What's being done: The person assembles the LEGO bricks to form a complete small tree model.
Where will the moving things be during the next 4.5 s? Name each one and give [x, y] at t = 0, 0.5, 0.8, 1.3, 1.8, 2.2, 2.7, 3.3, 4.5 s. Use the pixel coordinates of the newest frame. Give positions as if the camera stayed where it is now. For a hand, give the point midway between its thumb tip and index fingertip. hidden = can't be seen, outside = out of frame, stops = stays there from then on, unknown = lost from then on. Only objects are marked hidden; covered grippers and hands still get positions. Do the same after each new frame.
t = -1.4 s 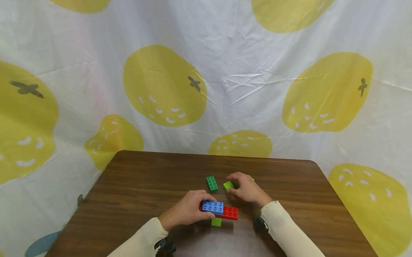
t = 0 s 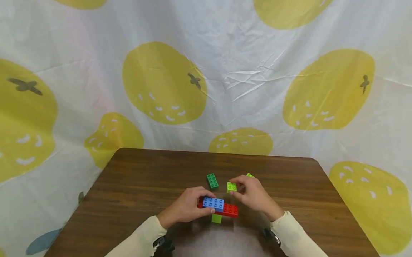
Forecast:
small lime green square brick: [232, 187] [231, 198] [230, 204] stops
left hand: [217, 201] [218, 201] [217, 201] [217, 201] [217, 201] [218, 198] [214, 179] [216, 176] [216, 179]
right hand: [230, 185] [229, 195] [228, 200] stops

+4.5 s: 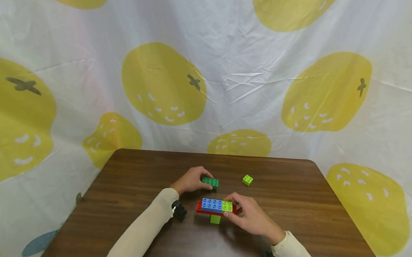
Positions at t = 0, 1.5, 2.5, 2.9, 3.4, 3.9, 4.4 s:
dark green rectangular brick: [210, 183] [217, 201] stops
left hand: [215, 180] [222, 199] stops
right hand: [225, 203] [225, 203] [225, 204] [226, 205] [225, 207] [225, 207] [230, 194]

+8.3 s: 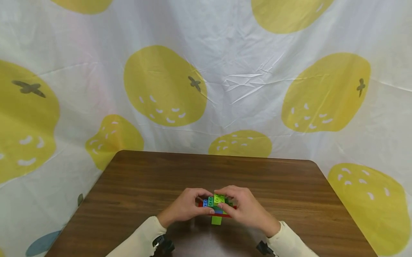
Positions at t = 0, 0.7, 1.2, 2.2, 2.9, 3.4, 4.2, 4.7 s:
LEGO tree model with red plate and lime trunk: [218, 213] [218, 213] [218, 213] [217, 212] [217, 210] [217, 203] [219, 189] [218, 184]
small lime green square brick: hidden hidden hidden [230, 208] [228, 206] [228, 198] [228, 184] [227, 180]
dark green rectangular brick: [214, 205] [212, 204] [212, 204] [218, 208] [217, 203] [218, 192] [219, 179] [218, 174]
small lime green square brick: [219, 199] [219, 201] [219, 200] [219, 200] [217, 195] [219, 184] [219, 172] [218, 169]
left hand: [217, 200] [218, 201] [217, 201] [212, 204] [212, 198] [213, 191] [214, 180] [214, 176]
right hand: [217, 195] [218, 198] [220, 196] [229, 201] [228, 198] [229, 189] [226, 181] [224, 178]

